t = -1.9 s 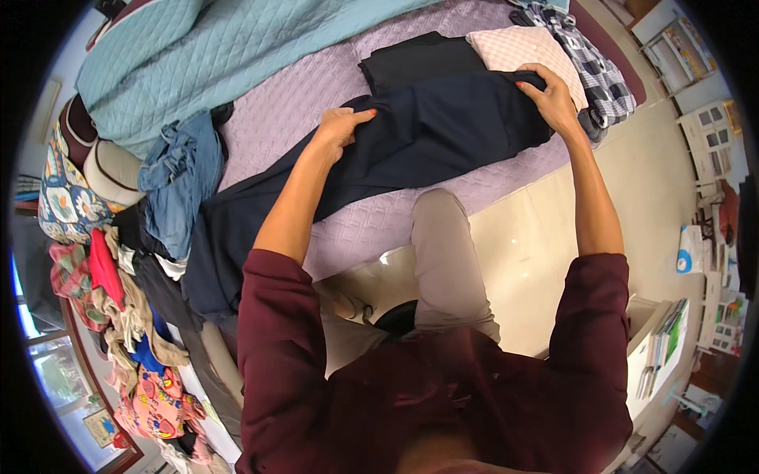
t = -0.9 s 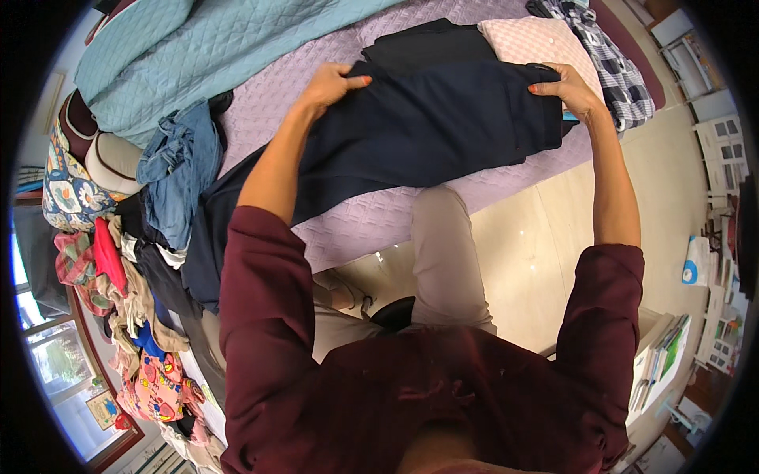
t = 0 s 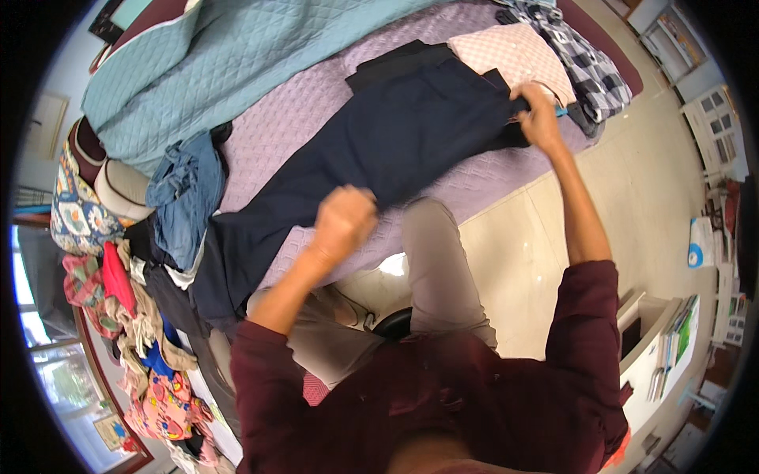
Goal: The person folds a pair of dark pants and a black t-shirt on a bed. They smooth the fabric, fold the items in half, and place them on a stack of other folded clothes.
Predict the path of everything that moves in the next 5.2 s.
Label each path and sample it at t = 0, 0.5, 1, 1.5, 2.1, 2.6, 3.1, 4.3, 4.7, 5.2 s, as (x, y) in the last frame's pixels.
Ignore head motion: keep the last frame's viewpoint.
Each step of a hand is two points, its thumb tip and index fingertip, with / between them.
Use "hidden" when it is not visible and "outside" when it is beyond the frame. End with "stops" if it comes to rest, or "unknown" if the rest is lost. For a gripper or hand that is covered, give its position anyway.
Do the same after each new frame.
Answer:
dark navy pants: (356, 154) (402, 154) (411, 150) (428, 162) (433, 171) (408, 213) (329, 228) (314, 213) (320, 211) (330, 207)
left hand: (370, 217)/(371, 209) (403, 105)/(396, 99) (425, 78)/(421, 80) (470, 85)/(468, 87) (494, 96)/(474, 88) (462, 132)/(446, 107) (222, 305)/(224, 316) (196, 314)/(197, 307) (216, 317)/(220, 317) (207, 320)/(202, 313)
right hand: (527, 114)/(517, 97) (512, 119)/(521, 112) (497, 131)/(508, 124) (525, 155)/(525, 162) (508, 115)/(521, 111) (544, 114)/(543, 97) (545, 59)/(550, 50) (569, 31)/(577, 26) (550, 39)/(559, 33) unknown

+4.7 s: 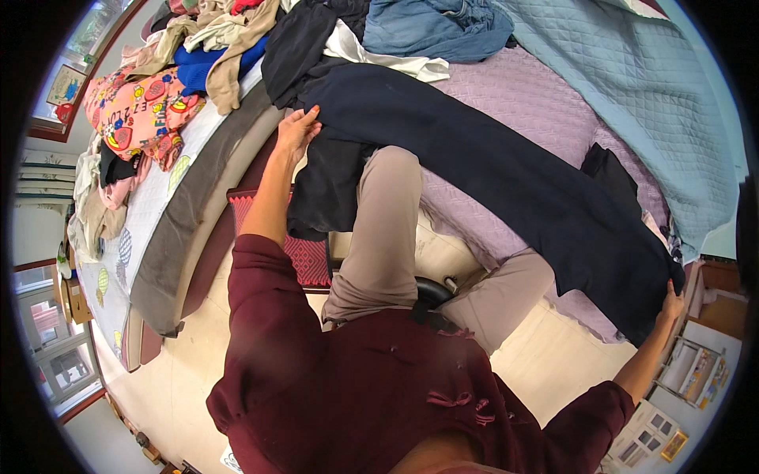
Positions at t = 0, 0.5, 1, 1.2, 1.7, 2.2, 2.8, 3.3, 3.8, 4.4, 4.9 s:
dark navy pants: (516, 178) (520, 183) (520, 184) (516, 185) (541, 189) (519, 187) (544, 213) (500, 179) (490, 181) (534, 200) (548, 219)
left hand: (317, 107)/(316, 111) (310, 98)/(313, 89) (291, 111)/(295, 114) (344, 134)/(340, 149) (325, 81)/(318, 92) (284, 88)/(283, 83) (473, 171)/(480, 161) (340, 117)/(336, 101) (314, 99)/(315, 89) (296, 24)/(308, 10) (304, 60)/(313, 63)

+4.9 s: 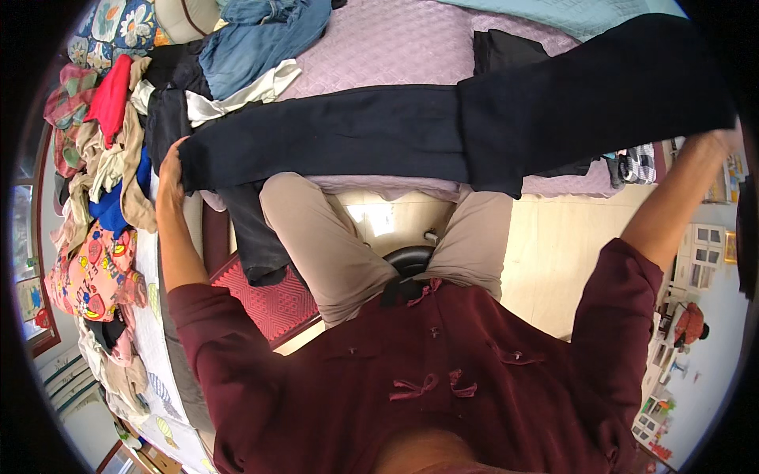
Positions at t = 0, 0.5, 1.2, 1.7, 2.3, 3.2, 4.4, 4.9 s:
dark navy pants: (445, 133) (401, 103) (404, 139) (427, 145) (420, 138) (419, 148) (395, 124) (410, 123)
left hand: (182, 143)/(192, 140) (189, 162)/(192, 131) (185, 163)/(190, 160) (189, 153)/(195, 156) (181, 161)/(183, 162) (178, 154)/(175, 157) (167, 142)/(162, 136) (220, 122)/(215, 109)

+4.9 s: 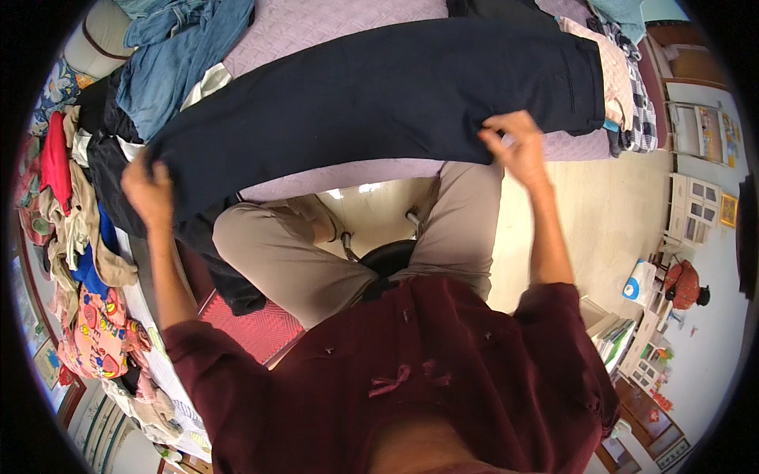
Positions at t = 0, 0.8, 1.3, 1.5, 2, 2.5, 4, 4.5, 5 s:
dark navy pants: (374, 97) (375, 85) (371, 86) (374, 89) (350, 99) (350, 99) (393, 92) (406, 84) (418, 81)
left hand: (156, 165)/(147, 153) (365, 156)/(363, 149) (363, 154)/(369, 144) (369, 159)/(370, 154) (339, 110)/(327, 78) (259, 126)/(248, 97) (220, 142)/(185, 117) (268, 169)/(253, 147) (261, 175)/(256, 160)
right hand: (490, 131)/(494, 118) (487, 161)/(484, 152) (488, 164)/(486, 157) (484, 159)/(484, 153) (373, 101)/(377, 70) (381, 98)/(386, 67) (272, 102)/(254, 106) (344, 104)/(350, 90) (357, 109)/(371, 101)

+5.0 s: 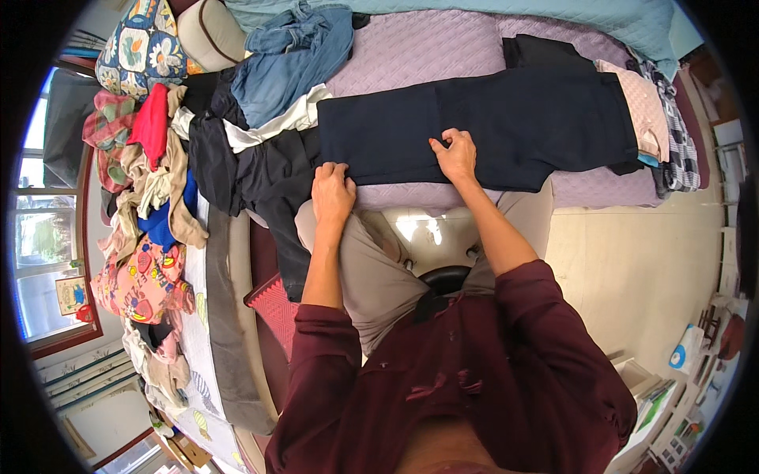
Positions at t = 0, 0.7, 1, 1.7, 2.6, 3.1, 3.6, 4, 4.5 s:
left hand: (347, 179)/(345, 165) (344, 178)/(344, 172) (344, 180)/(344, 172) (343, 184)/(341, 177) (347, 156)/(330, 138) (379, 133)/(368, 110) (407, 157)/(396, 129) (505, 182)/(512, 155) (463, 144)/(440, 116)
right hand: (433, 141)/(445, 136) (435, 144)/(446, 142) (434, 141)/(443, 141) (438, 160)/(444, 161) (442, 128)/(451, 114) (386, 144)/(387, 118) (474, 162)/(476, 143) (602, 163)/(602, 162) (607, 149)/(604, 146)

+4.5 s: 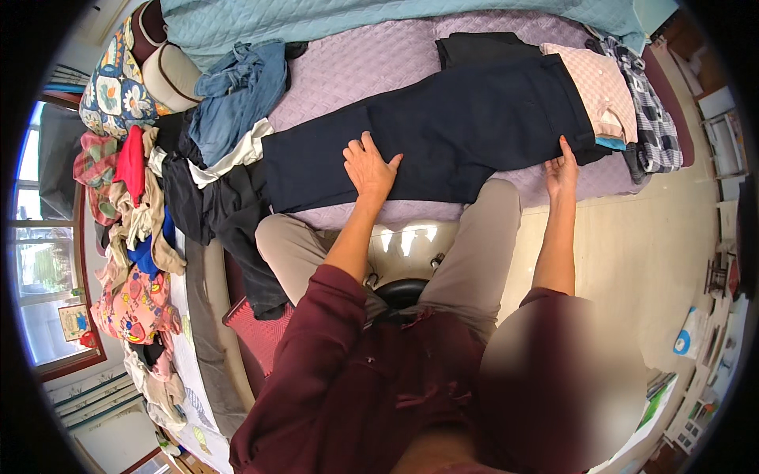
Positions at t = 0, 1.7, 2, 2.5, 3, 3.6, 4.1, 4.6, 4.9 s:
dark navy pants: (433, 136) (379, 143) (380, 143) (371, 150) (364, 153) (355, 149) (364, 152) (405, 149) (400, 135)
left hand: (399, 158)/(370, 134) (301, 120)/(340, 114) (304, 168)/(307, 162) (292, 173)/(288, 178) (298, 162)/(285, 169) (295, 165)/(291, 162) (302, 165)/(297, 153) (396, 149)/(383, 137) (458, 197)/(426, 138)
right hand: (561, 138)/(559, 135) (382, 109)/(390, 97) (328, 204)/(309, 181) (426, 147)/(452, 130) (406, 144)/(411, 143) (402, 142)/(409, 134) (424, 150)/(436, 135) (353, 133)/(376, 124) (407, 133)/(416, 116)

